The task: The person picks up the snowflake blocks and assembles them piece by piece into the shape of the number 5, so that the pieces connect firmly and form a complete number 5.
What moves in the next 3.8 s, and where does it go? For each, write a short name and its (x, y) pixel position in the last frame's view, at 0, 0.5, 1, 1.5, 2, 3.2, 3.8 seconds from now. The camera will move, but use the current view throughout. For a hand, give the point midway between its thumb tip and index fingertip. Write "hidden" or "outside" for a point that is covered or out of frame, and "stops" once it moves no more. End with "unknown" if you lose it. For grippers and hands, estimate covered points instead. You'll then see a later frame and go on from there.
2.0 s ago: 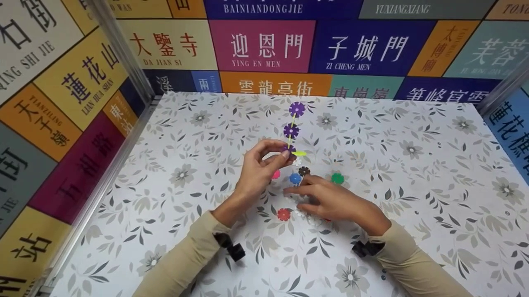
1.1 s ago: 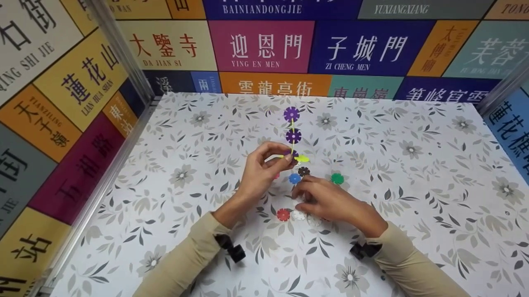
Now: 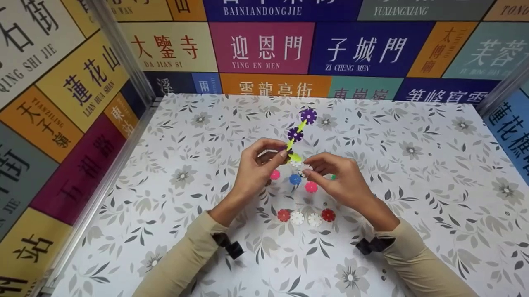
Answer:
purple and yellow snowflake block assembly: (295, 136) (294, 135) (296, 139) (303, 144) (301, 140) (292, 135) (292, 137)
right hand: (309, 166) (316, 157) (317, 158) (313, 165) (312, 162) (318, 195) (332, 212)

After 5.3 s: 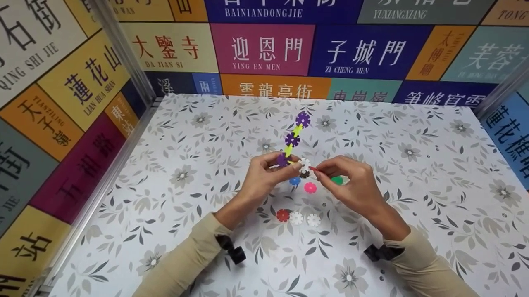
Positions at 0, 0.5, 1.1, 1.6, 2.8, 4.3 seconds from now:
purple and yellow snowflake block assembly: (292, 141) (292, 139) (293, 140) (294, 137) (285, 144) (281, 142)
white snowflake block: (313, 220) (313, 220) (313, 220) (313, 220) (313, 220) (327, 170)
right hand: (321, 169) (325, 167) (325, 171) (331, 166) (324, 168) (327, 167)

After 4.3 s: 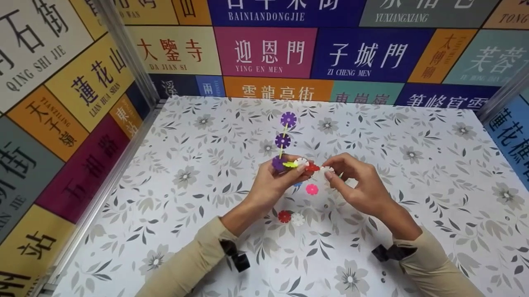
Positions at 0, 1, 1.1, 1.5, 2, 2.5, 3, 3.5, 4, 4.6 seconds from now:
purple and yellow snowflake block assembly: (283, 144) (285, 147) (285, 147) (313, 144) (332, 139) (320, 131) (312, 125) (313, 126) (314, 128) (309, 122)
white snowflake block: (302, 163) (302, 169) (301, 168) (306, 163) (311, 157) (302, 152) (298, 145) (297, 145) (298, 146) (293, 142)
red snowflake block: (312, 168) (311, 175) (311, 175) (306, 175) (313, 169) (306, 162) (301, 156) (300, 156) (301, 158) (294, 152)
white snowflake block: (328, 172) (320, 175) (320, 175) (312, 180) (310, 179) (308, 172) (303, 167) (302, 167) (303, 168) (297, 162)
red snowflake block: (284, 217) (284, 217) (284, 217) (284, 217) (284, 217) (284, 217) (284, 217) (284, 216) (288, 216) (299, 194)
left hand: (310, 161) (310, 167) (310, 167) (306, 161) (315, 166) (308, 159) (302, 153) (302, 154) (303, 155) (297, 150)
right hand: (328, 168) (325, 172) (324, 173) (317, 179) (318, 177) (315, 180) (300, 202) (289, 208) (292, 212) (302, 193)

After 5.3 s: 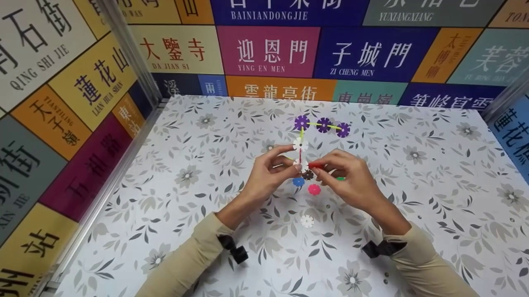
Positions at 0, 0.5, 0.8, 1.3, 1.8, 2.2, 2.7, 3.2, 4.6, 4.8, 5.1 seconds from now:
purple and yellow snowflake block assembly: (317, 127) (319, 128) (317, 128) (315, 125) (322, 130) (324, 129) (295, 114) (299, 117) (307, 119) (311, 121) (313, 122)
white snowflake block: (298, 145) (300, 147) (298, 145) (297, 145) (302, 147) (303, 146) (287, 138) (290, 142) (292, 141) (294, 142) (296, 145)
red snowflake block: (315, 165) (314, 167) (312, 168) (312, 166) (312, 171) (314, 170) (306, 155) (310, 157) (310, 161) (312, 163) (313, 164)
white snowflake block: (308, 221) (308, 221) (308, 221) (308, 221) (308, 221) (308, 221) (308, 221) (310, 219) (326, 160) stops
right hand: (317, 166) (317, 166) (320, 167) (321, 168) (324, 175) (324, 172) (308, 206) (312, 219) (332, 155) stops

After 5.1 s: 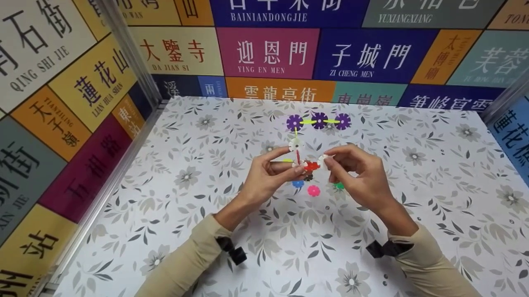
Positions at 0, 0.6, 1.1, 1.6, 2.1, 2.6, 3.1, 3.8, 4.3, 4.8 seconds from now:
purple and yellow snowflake block assembly: (312, 124) (315, 127) (309, 119) (306, 125) (292, 112) (290, 112) (294, 118) (296, 119) (292, 120) (290, 123)
white snowflake block: (295, 146) (296, 147) (293, 142) (290, 146) (278, 137) (277, 137) (280, 141) (281, 142) stops
red snowflake block: (298, 157) (300, 158) (297, 153) (293, 154) (282, 144) (280, 144) (283, 147) (285, 149) (285, 151) hidden
white snowflake block: (299, 167) (300, 168) (297, 163) (291, 159) (285, 155) (283, 156) hidden hidden hidden hidden
red snowflake block: (312, 166) (312, 167) (310, 164) (306, 165) (295, 155) (292, 155) (294, 158) (295, 159) stops
white snowflake block: (323, 161) (322, 161) (322, 160) (316, 163) (307, 153) (304, 152) (306, 156) stops
pink snowflake block: (313, 191) (313, 191) (313, 191) (313, 191) (313, 191) (313, 191) (316, 193) (317, 194) (315, 167) (319, 163)
left hand: (303, 154) (306, 157) (303, 154) (299, 150) (288, 140) (286, 138) (288, 143) (291, 146) (291, 148) (294, 149)
right hand: (331, 156) (329, 160) (327, 158) (324, 158) (323, 157) (315, 175) (317, 190) (319, 192) (318, 166) (322, 162)

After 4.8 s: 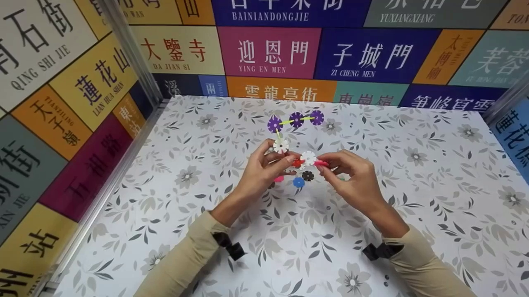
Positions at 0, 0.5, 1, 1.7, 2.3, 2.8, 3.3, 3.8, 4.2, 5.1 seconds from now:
purple and yellow snowflake block assembly: (291, 123) (294, 126) (280, 129) (275, 129) (276, 125) (281, 125) (281, 128) (279, 129) (278, 136) (273, 135)
white snowflake block: (281, 145) (282, 148) (276, 153) (272, 154) (270, 148) (272, 150) (273, 151) (273, 153) (273, 162) (269, 160)
white snowflake block: (308, 158) (309, 161) (306, 162) (303, 162) (300, 161) (301, 164) (302, 165) (304, 163) (301, 166) (297, 165)
pink snowflake block: (321, 163) (321, 165) (318, 165) (313, 163) (310, 167) (310, 168) (307, 170) (312, 164) stops
left hand: (295, 149) (297, 153) (297, 150) (296, 154) (296, 153) (299, 156) (299, 158) (303, 156) (310, 161) (306, 161)
right hand: (324, 162) (324, 162) (324, 164) (323, 165) (320, 170) (319, 172) (318, 173) (323, 166) (322, 168) (343, 179)

